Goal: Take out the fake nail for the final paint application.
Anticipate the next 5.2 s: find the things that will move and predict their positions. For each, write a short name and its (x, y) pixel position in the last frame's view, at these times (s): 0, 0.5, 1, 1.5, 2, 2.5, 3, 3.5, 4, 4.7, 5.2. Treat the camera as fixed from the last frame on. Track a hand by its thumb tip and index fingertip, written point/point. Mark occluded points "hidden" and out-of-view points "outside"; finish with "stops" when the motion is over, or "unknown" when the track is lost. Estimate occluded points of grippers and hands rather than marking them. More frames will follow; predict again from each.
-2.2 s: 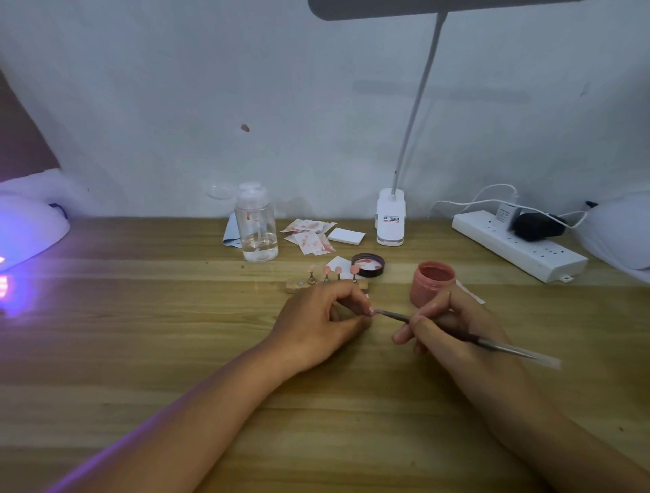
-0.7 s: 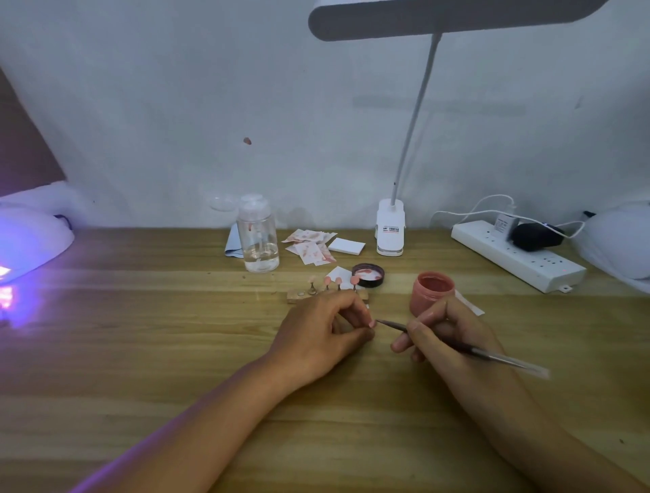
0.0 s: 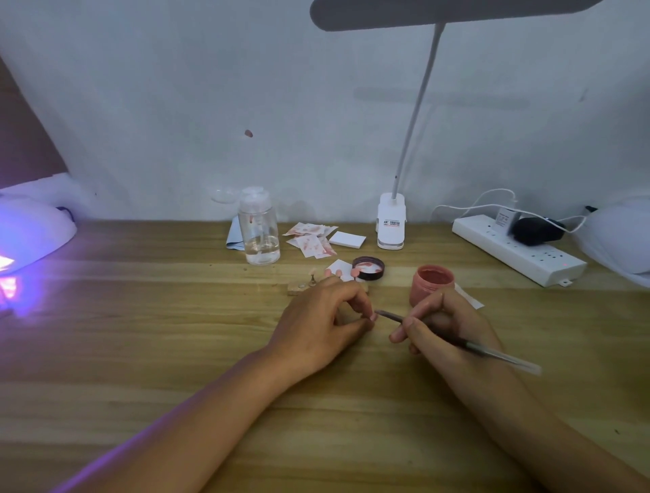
thin nail brush with clear end: (458, 342) (459, 343) (470, 336) (470, 326) (468, 327) (468, 338) (460, 343) (471, 344) (467, 343) stops
right hand: (404, 321)/(413, 323) (404, 321)/(413, 325) (415, 309)/(423, 314) (416, 309)/(420, 321) (417, 305)/(426, 320) (409, 322)/(420, 319) (398, 329)/(412, 323) (407, 322)/(408, 311) (405, 326)/(409, 323) stops

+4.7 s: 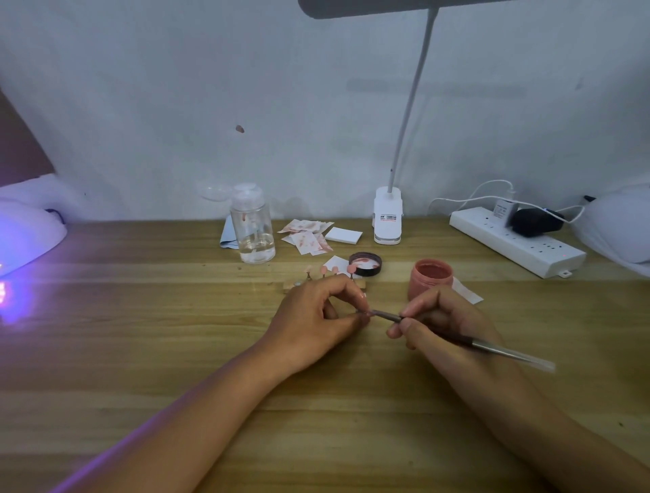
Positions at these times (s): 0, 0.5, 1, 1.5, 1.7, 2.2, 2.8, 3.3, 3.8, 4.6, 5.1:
thin nail brush with clear end: (463, 340) (463, 339) (476, 337) (476, 328) (474, 328) (479, 323) (472, 338) (464, 339) (463, 338) (474, 338) (479, 333)
right hand: (400, 323)/(403, 318) (398, 322)/(403, 317) (406, 320)/(411, 313) (418, 305)/(424, 317) (418, 304)/(421, 317) (424, 299)/(428, 311) (404, 321)/(411, 317) (397, 324)/(404, 320) (395, 321)/(405, 315) (405, 320)/(415, 317) (413, 311)/(420, 317)

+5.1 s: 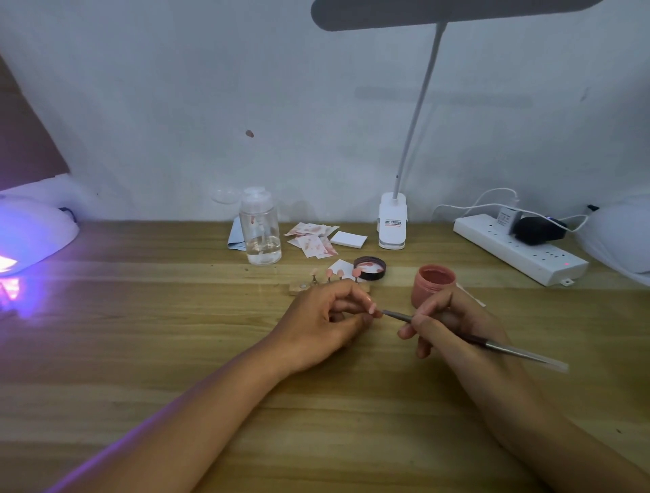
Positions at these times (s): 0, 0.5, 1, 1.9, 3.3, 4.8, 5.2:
thin nail brush with clear end: (475, 341) (520, 331) (503, 331) (508, 321) (488, 279) (512, 244) (495, 261)
pink fake nail on metal peg: (377, 312) (297, 250) (299, 277) (306, 291) (281, 276) stops
wooden nail holder with fake nails: (330, 286) (330, 286) (330, 286) (329, 292) (307, 282) stops
black jar lid: (370, 268) (370, 268) (370, 268) (370, 268) (370, 268) (457, 245) (442, 269)
left hand: (371, 314)/(376, 311) (299, 249)/(297, 243) (304, 280)/(301, 276) (306, 300)/(317, 283) (289, 289)/(282, 268) (469, 292)/(412, 227) (442, 305)/(422, 266)
right hand: (412, 318)/(419, 323) (462, 290)/(461, 297) (445, 297)/(448, 306) (455, 288)/(458, 276) (427, 299)/(471, 257) (460, 236)/(469, 230) (447, 273)/(460, 247)

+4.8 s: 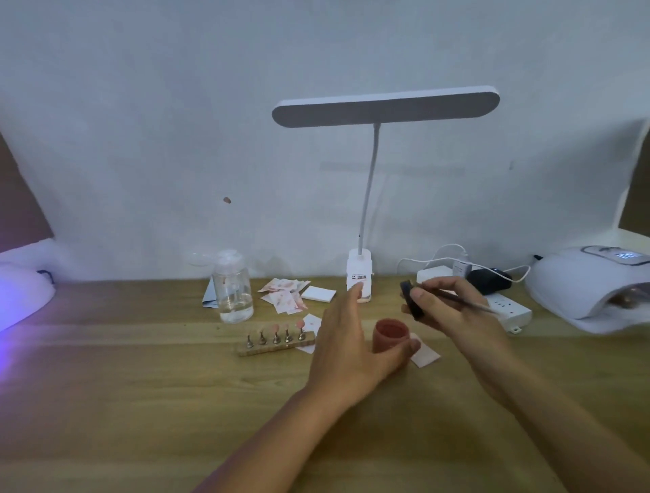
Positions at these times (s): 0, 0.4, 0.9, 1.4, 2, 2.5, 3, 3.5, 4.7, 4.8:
thin nail brush with clear end: (455, 299) (444, 314) (438, 317) (413, 329) (406, 344) (359, 348) (324, 330) (324, 338) (393, 320) (397, 325)
pink fake nail on metal peg: (248, 338) (248, 338) (248, 338) (248, 338) (248, 338) (243, 341) (239, 344) (223, 335) (261, 354) (260, 355)
wooden nail holder with fake nails: (276, 345) (276, 345) (276, 345) (276, 345) (276, 345) (268, 343) (261, 344) (242, 329) (284, 364) (282, 366)
pink gel jar: (391, 340) (385, 335) (388, 338) (380, 330) (370, 327) (366, 324) hidden hidden (366, 324) (368, 326)
black jar lid: (411, 300) (401, 322) (399, 322) (388, 317) (372, 314) stops
left hand: (420, 345)/(372, 283) (401, 357)/(382, 320) (406, 358)/(387, 322) (393, 344)/(377, 310) (376, 334)/(357, 322) (255, 338)/(239, 307) (257, 350)/(248, 338) (246, 347)/(241, 328) (276, 368)/(278, 344) (276, 369)/(275, 336)
right hand: (409, 293)/(419, 286) (403, 327)/(414, 302) (394, 328)/(406, 306) (374, 330)/(394, 303) (372, 338)/(388, 308) (381, 372)/(351, 343) (337, 363)/(337, 360) (343, 358)/(327, 338) (357, 319)/(379, 298) (361, 322)/(382, 300)

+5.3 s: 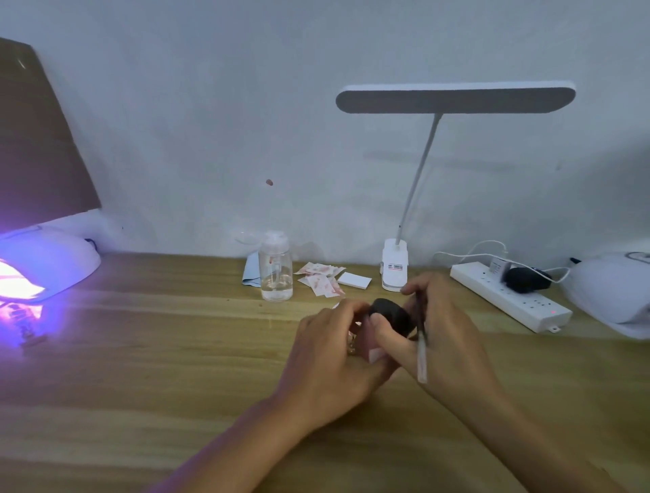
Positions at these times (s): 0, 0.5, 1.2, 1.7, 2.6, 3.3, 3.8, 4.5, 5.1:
thin nail brush with clear end: (420, 333) (487, 327) (494, 337) (484, 340) (455, 333) (421, 380) (421, 377) (478, 321) (477, 320)
pink fake nail on metal peg: (313, 333) (314, 334) (314, 334) (314, 334) (322, 344) (327, 351) (328, 351) (333, 346) (332, 341)
pink gel jar: (381, 334) (410, 363) (438, 349) (426, 316) stops
black jar lid: (391, 316) (460, 326) (484, 337) hidden hidden (469, 334) stops
small white wipe: (378, 355) (401, 384) (416, 356) (398, 346) (362, 324) stops
left hand: (400, 352)/(380, 310) (426, 391)/(413, 339) (433, 354)/(428, 297) (391, 302)/(400, 272) (322, 359)/(330, 327) (330, 367)/(343, 343) (332, 367)/(342, 342) (331, 364)/(340, 338) (332, 361)/(342, 336)
right hand: (372, 325)/(399, 292) (450, 337)/(473, 303) (461, 323)/(473, 310) (465, 318)/(463, 307) (414, 319)/(416, 321) (376, 371)/(376, 353) (376, 366)/(380, 352) (450, 309)/(453, 311) (453, 302)/(453, 297)

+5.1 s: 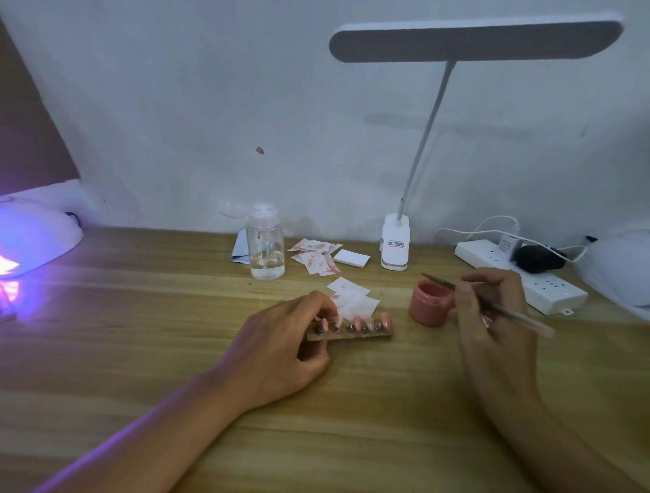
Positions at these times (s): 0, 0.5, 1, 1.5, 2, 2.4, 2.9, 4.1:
thin nail brush with clear end: (487, 304) (438, 356) (423, 359) (422, 364) (429, 357) (444, 352) (418, 382) (407, 378)
right hand: (461, 283)/(462, 278) (390, 338)/(393, 332) (379, 344)/(381, 334) (378, 346)/(379, 337) (385, 331)/(388, 326) (392, 324)/(400, 314) (376, 358)/(376, 344) (364, 362)/(366, 358)

